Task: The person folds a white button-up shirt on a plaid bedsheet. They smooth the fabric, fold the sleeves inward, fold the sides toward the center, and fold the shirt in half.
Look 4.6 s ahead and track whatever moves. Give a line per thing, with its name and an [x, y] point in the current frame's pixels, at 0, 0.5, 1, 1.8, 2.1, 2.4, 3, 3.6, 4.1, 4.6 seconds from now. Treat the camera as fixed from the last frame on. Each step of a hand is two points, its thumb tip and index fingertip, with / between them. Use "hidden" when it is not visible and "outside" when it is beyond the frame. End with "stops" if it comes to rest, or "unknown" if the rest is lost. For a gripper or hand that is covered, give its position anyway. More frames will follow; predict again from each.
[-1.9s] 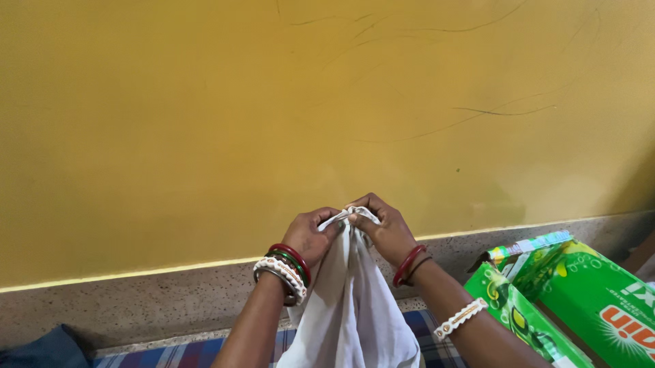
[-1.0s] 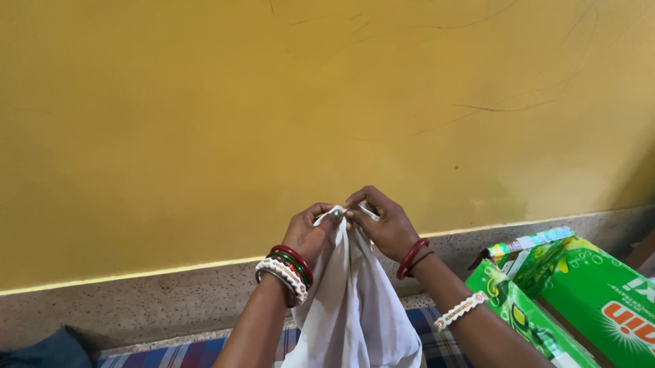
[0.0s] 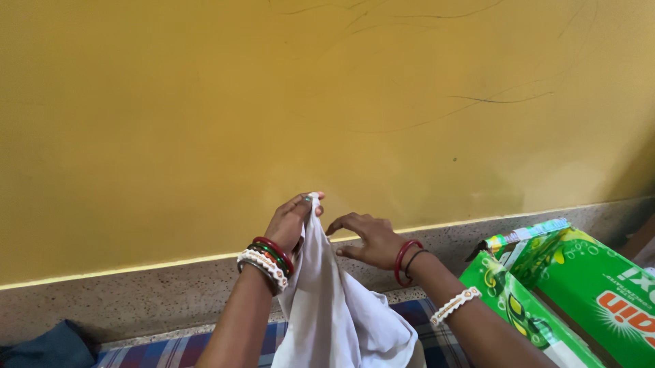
white button-up shirt: [338, 307] [348, 298] [358, 306] [350, 312] [349, 311] [351, 303] [350, 306] [350, 305] [351, 315] [349, 325]
left hand: [307, 199]/[322, 198] [293, 201]/[299, 198] [349, 217]/[350, 195] [337, 231]/[339, 230] [338, 228]/[342, 227] [336, 216]/[339, 212] [334, 222]/[336, 220] [337, 227]/[338, 226] [345, 228]/[339, 222] [317, 225]/[314, 226]
right hand: [341, 253]/[333, 233] [355, 234]/[348, 228] [360, 211]/[357, 204] [353, 225]/[352, 223] [351, 232]/[350, 229] [347, 220]/[346, 217] [344, 228]/[342, 227] [346, 228]/[345, 229] [351, 229]/[349, 225] [374, 226]/[364, 232]

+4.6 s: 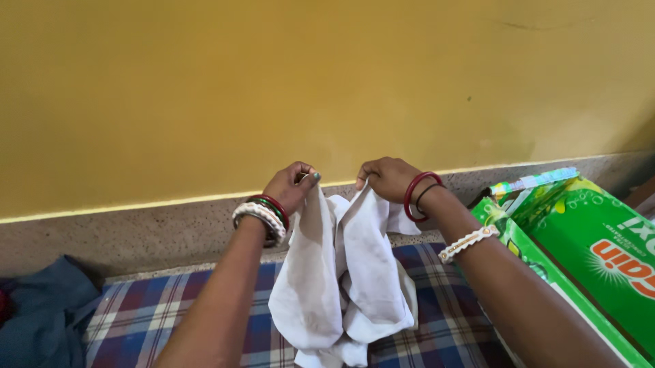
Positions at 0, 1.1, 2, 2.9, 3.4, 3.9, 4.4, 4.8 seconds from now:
white button-up shirt: [344, 274] [341, 294] [336, 298] [337, 291] [338, 288] [339, 288] [332, 285] [332, 287]
left hand: [316, 177]/[312, 178] [337, 256]/[340, 246] [335, 254]/[341, 252] [345, 252]/[347, 250] [349, 264]/[346, 257] [343, 257]/[345, 249] [298, 231]/[303, 230] [292, 237]/[302, 231]
right hand: [374, 180]/[364, 186] [350, 244]/[353, 242] [345, 254]/[345, 249] [353, 251]/[353, 250] [357, 264]/[355, 260] [361, 255]/[351, 249] [357, 257]/[346, 249] [343, 267]/[340, 260]

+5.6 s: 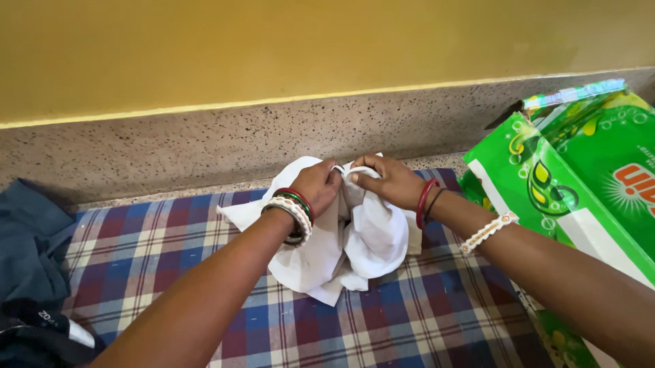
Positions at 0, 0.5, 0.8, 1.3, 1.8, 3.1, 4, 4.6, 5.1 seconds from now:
left hand: [337, 173]/[334, 173] [337, 177]/[337, 173] [346, 180]/[350, 177] [354, 193]/[349, 188] [349, 188]/[341, 182] [350, 213]/[349, 192] [344, 147]/[348, 148] [358, 160]/[357, 152] [349, 166]/[351, 162]
right hand: [357, 182]/[356, 176] [353, 175]/[355, 169] [357, 177]/[362, 174] [363, 190]/[360, 182] [357, 186]/[356, 177] [363, 194]/[360, 189] [371, 154]/[373, 150] [372, 156]/[367, 158] [362, 166]/[359, 167]

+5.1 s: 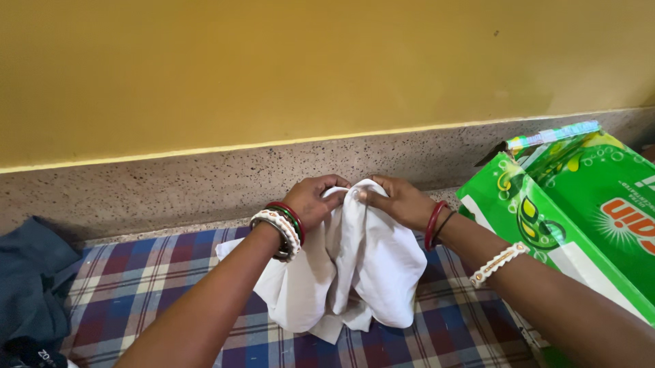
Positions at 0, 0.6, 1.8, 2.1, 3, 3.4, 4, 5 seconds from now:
white button-up shirt: [343, 258] [342, 258] [343, 262] [343, 263] [344, 262] [340, 264] [333, 268] [338, 274]
left hand: [347, 196]/[349, 192] [343, 196]/[348, 194] [355, 202]/[352, 199] [360, 204]/[355, 196] [348, 203]/[346, 199] [327, 193]/[321, 192] [294, 219]/[297, 212] [330, 210]/[332, 206]
right hand: [359, 196]/[356, 197] [356, 198]/[348, 200] [361, 199]/[360, 200] [364, 200]/[362, 197] [362, 201]/[365, 195] [368, 218]/[348, 198] [345, 261]/[334, 239] [360, 220]/[359, 206]

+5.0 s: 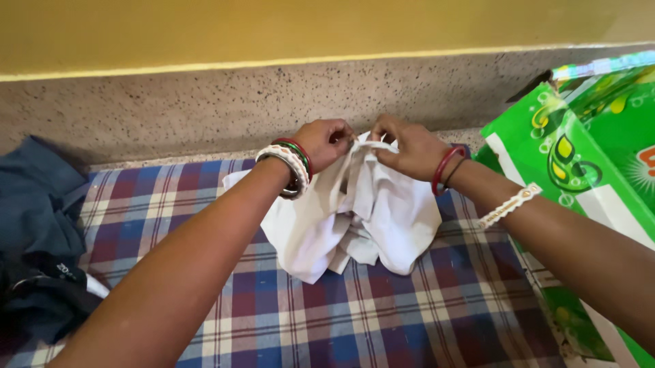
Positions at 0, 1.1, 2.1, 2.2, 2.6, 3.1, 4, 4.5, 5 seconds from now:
left hand: [345, 144]/[347, 140] [354, 133]/[360, 131] [357, 147]/[361, 144] [359, 151]/[361, 150] [363, 160]/[360, 156] [367, 169]/[359, 162] [319, 174]/[316, 169] [316, 174]/[321, 145] [334, 212]/[337, 212]
right hand: [377, 155]/[377, 140] [369, 149]/[366, 145] [371, 146]/[371, 140] [370, 149]/[371, 143] [372, 159]/[369, 148] [371, 163]/[366, 154] [372, 183]/[365, 164] [372, 243]/[367, 257] [358, 158]/[351, 146]

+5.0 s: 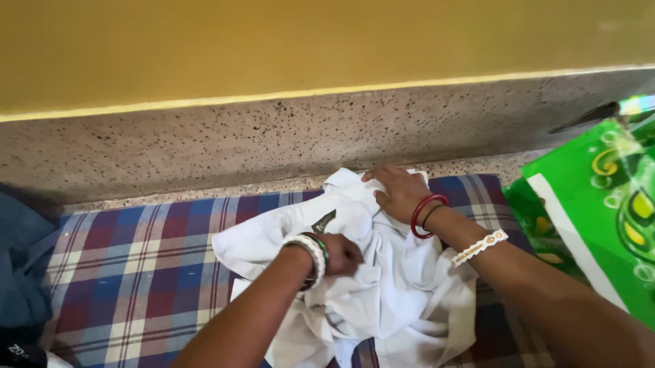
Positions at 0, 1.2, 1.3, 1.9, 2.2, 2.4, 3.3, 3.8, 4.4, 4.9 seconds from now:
white button-up shirt: [358, 271] [357, 272] [361, 275] [375, 243] [401, 146] [418, 151] hidden hidden [412, 159] [378, 225]
left hand: [349, 267]/[352, 264] [317, 202]/[310, 190] [316, 189]/[308, 175] [286, 87]/[270, 74] unknown
right hand: [378, 197]/[368, 181] [379, 211]/[371, 198] [383, 194]/[380, 179] [508, 63]/[489, 47] outside unknown

